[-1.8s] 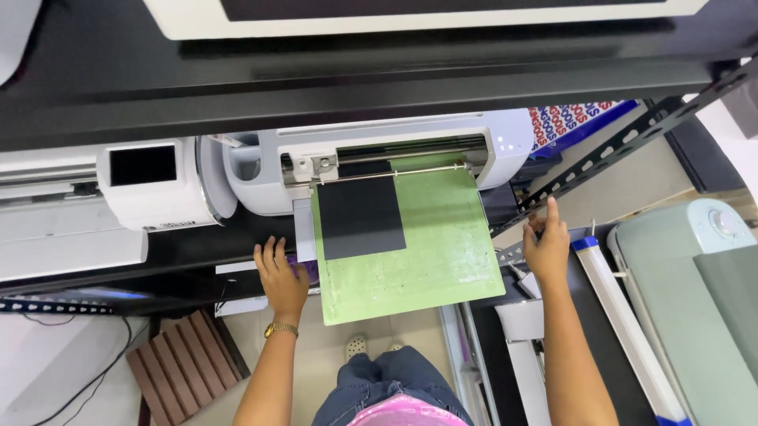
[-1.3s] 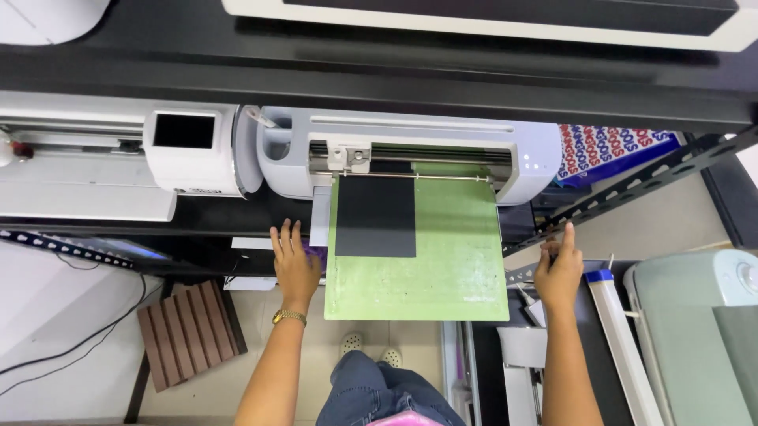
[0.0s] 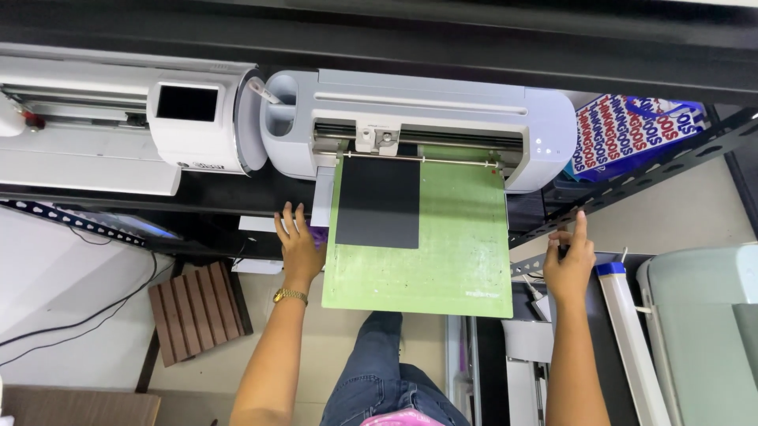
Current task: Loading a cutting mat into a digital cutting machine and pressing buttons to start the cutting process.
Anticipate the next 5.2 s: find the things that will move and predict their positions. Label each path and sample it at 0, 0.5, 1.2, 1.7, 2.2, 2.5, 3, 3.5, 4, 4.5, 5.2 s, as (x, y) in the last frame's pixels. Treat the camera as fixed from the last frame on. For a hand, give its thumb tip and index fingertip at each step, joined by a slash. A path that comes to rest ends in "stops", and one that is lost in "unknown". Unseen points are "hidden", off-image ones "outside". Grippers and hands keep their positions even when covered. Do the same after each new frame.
left hand: (321, 243)/(300, 206) (319, 242)/(299, 206) (298, 237)/(282, 206) (232, 194)/(207, 211) (234, 185)/(207, 211) (235, 186)/(208, 212) stops
right hand: (552, 245)/(582, 214) (549, 244)/(582, 214) (545, 242)/(582, 213) (544, 242)/(582, 213) (545, 243)/(582, 215) (546, 243)/(583, 217) (545, 242)/(583, 217) (545, 242)/(583, 216) (545, 243)/(583, 216) (545, 243)/(583, 217) (557, 242)/(596, 220)

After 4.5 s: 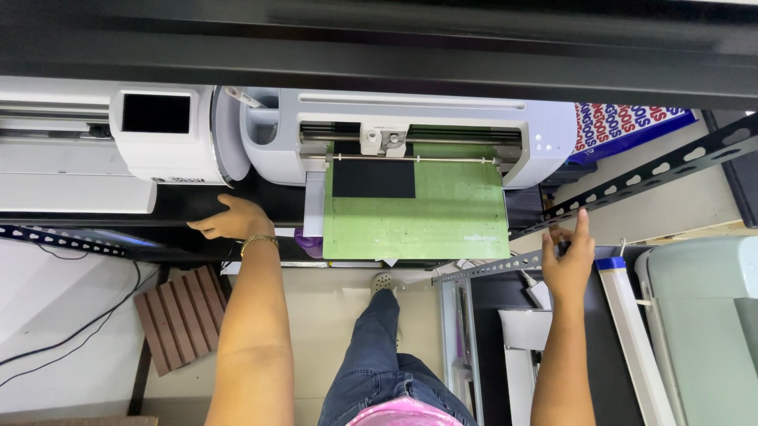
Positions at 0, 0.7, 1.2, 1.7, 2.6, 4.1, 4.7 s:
right hand: (545, 238)/(584, 211) (557, 237)/(598, 215) (564, 265)/(592, 249) (554, 264)/(576, 247) stops

